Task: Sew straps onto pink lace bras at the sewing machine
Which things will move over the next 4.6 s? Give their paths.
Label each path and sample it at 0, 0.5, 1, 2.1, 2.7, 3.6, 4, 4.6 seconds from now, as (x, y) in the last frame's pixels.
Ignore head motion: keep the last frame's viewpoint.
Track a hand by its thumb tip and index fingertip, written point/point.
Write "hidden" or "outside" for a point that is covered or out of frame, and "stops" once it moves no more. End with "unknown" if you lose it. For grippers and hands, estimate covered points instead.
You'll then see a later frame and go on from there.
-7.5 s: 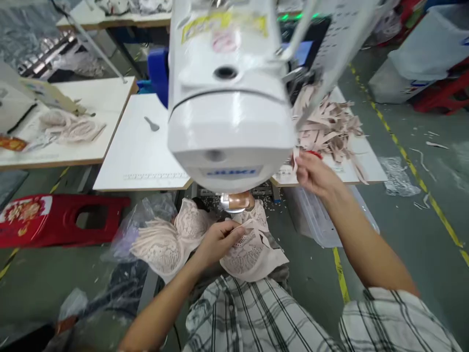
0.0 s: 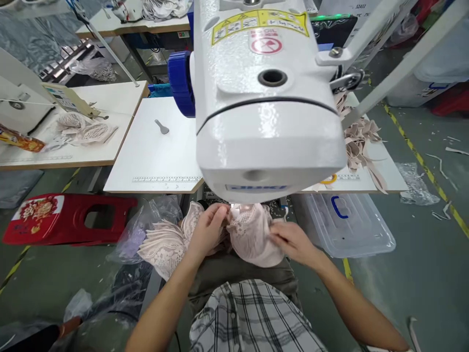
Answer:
pink lace bra: (251, 233) (245, 241) (241, 233) (225, 226) (235, 232) (231, 226) (234, 231) (238, 228)
pink bra strap: hidden (169, 208) (158, 223) hidden hidden hidden hidden hidden
left hand: (230, 210)/(234, 218) (134, 188)/(133, 193) (142, 197)/(150, 207) (239, 232)/(247, 217) (243, 246)/(236, 255) (240, 235)/(243, 233) (244, 244)/(242, 248) (244, 234)/(242, 240)
right hand: (265, 238)/(267, 247) (279, 246)/(278, 254) unknown

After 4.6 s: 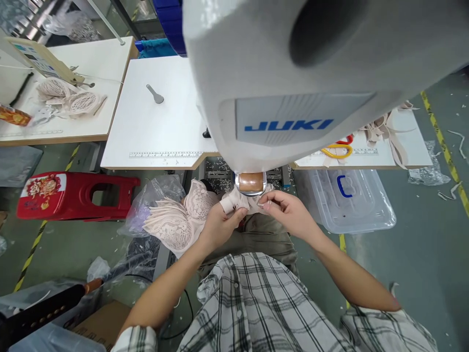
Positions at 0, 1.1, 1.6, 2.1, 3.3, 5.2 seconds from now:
pink lace bra: (242, 202) (246, 207) (237, 213) (238, 189) (236, 186) hidden
pink bra strap: hidden (272, 210) (266, 205) (266, 178) hidden hidden
left hand: (248, 208)/(246, 214) (259, 207)/(247, 216) unknown
right hand: (260, 206)/(258, 205) (257, 210)/(255, 215) (260, 214)/(259, 214) (263, 185)/(268, 189) (260, 179)/(254, 181) unknown

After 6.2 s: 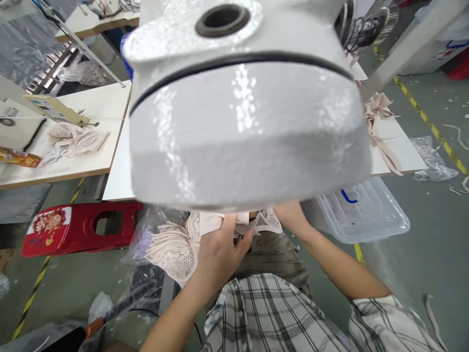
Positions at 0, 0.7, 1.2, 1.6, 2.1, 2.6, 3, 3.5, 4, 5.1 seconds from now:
pink lace bra: (238, 220) (271, 232) (247, 238) (248, 233) (254, 232) (247, 236) (244, 235) (241, 235) (240, 231) (253, 239)
red and yellow scissors: hidden (323, 166) (323, 166) (323, 166) (318, 166) (272, 252) (267, 251) (261, 252) (257, 248) (329, 164)
left hand: (248, 227)/(233, 204) (263, 268)/(265, 254) (242, 233)/(241, 246) (244, 230)/(242, 244) (242, 229)/(241, 240) (239, 229)/(240, 240) (233, 236)/(235, 244) (232, 229)/(231, 240) (228, 227)/(229, 241) (243, 256)/(260, 225)
right hand: (260, 185)/(258, 182) (260, 260)/(268, 270) (250, 233)/(246, 224) (246, 238)/(241, 237) (320, 163)/(316, 154) (280, 262)/(273, 243) (276, 254)/(268, 240) (269, 259)/(263, 240) (264, 250)/(257, 237) (270, 220)/(268, 225)

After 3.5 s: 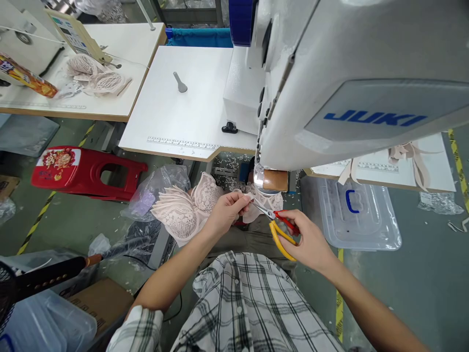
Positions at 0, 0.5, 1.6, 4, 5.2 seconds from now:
pink lace bra: (260, 204) (258, 202) (269, 212) (251, 189) (260, 186)
red and yellow scissors: (277, 224) (273, 220) (360, 154) stops
left hand: (254, 196)/(248, 208) (248, 195)/(244, 208) (260, 223)/(273, 203) (265, 203)/(264, 180) (280, 216)/(270, 174)
right hand: (279, 234)/(275, 216) (275, 225)/(269, 213) (297, 194)/(289, 202) unknown

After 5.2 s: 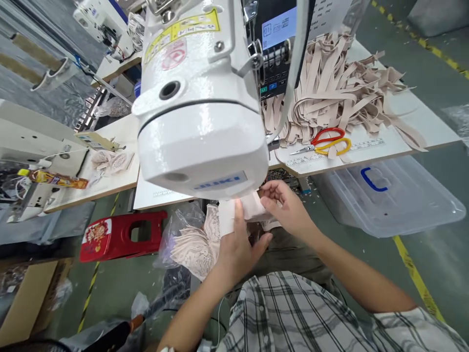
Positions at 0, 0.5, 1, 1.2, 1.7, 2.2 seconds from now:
pink lace bra: (243, 210) (279, 228) (283, 214) (267, 215) (275, 205) (275, 205)
pink lace bra: (201, 246) (201, 246) (201, 246) (201, 246) (207, 252) (309, 254)
left hand: (269, 233)/(239, 201) (276, 258)/(256, 231) (267, 228)/(268, 214) (263, 233)/(264, 219) (211, 266)/(212, 287) (281, 223)/(279, 234)
right hand: (259, 197)/(262, 191) (278, 221)/(275, 224) (333, 202)/(343, 189) (277, 230)/(266, 211) (245, 231)/(242, 216) (280, 192)/(290, 195)

